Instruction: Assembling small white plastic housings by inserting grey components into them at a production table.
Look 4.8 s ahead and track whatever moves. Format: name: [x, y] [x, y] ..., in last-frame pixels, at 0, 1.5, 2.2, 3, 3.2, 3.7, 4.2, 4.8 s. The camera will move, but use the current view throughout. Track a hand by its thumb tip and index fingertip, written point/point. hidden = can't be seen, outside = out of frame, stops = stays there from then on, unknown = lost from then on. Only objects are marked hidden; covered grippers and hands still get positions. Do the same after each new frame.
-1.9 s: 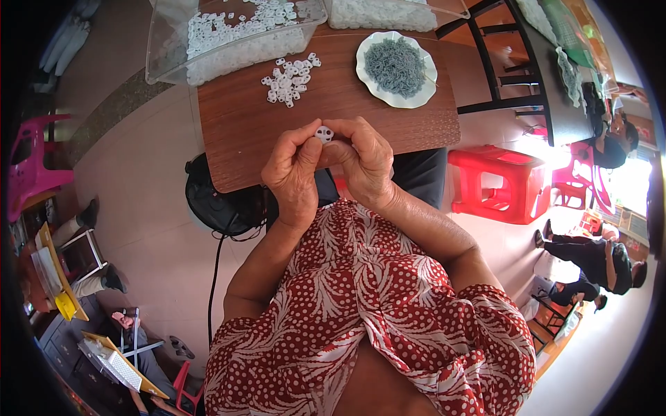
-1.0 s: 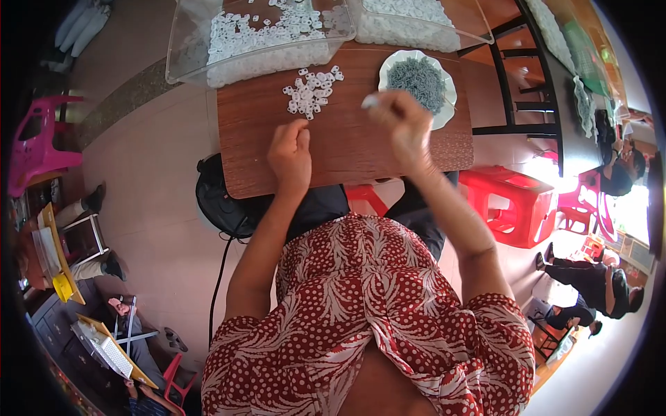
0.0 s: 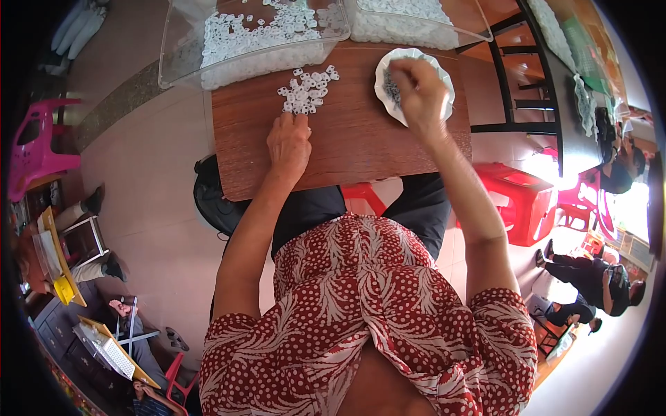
small white plastic housing piece: hidden [324, 142] [340, 156] [340, 157] [339, 152] [337, 150] [333, 155] [311, 149]
tiny grey component: hidden [337, 139] [348, 155] [348, 156] [347, 151] [343, 149] [338, 153] [317, 146]
left hand: [305, 128]/[305, 123] [325, 141]/[326, 139] [342, 156]/[343, 155] [344, 158]/[346, 156] [342, 154]/[343, 153] [336, 151]/[339, 149] [332, 155]/[335, 155] [308, 147]/[311, 147]
right hand: [395, 72]/[395, 63] [343, 143]/[344, 135] [354, 160]/[355, 147] [351, 161]/[352, 149] [350, 157]/[351, 145] [349, 153]/[347, 148] [340, 158]/[342, 154] [321, 94]/[321, 87]

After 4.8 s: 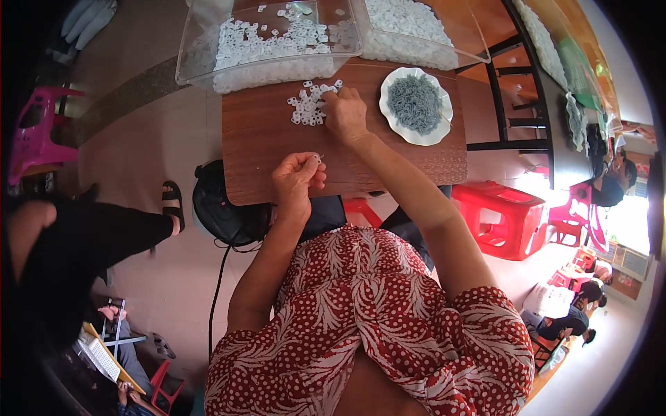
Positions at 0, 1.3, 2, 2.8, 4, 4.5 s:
small white plastic housing piece: [316, 158] [340, 147] [342, 157] stops
tiny grey component: [322, 156] [344, 143] [346, 153] hidden hidden hidden
white oval two-hole plastic piece: hidden [354, 147] [352, 146] [348, 147] [341, 151] [343, 150]
left hand: [314, 156]/[316, 157] [333, 144]/[336, 142] [343, 156]/[342, 149] [343, 156]/[342, 150] [340, 154]/[337, 142] [336, 152]/[337, 143]
right hand: [327, 107]/[327, 100] [358, 146]/[353, 140] [359, 145]/[352, 137] [355, 147]/[347, 139] [346, 159]/[343, 146] [343, 163]/[346, 145]

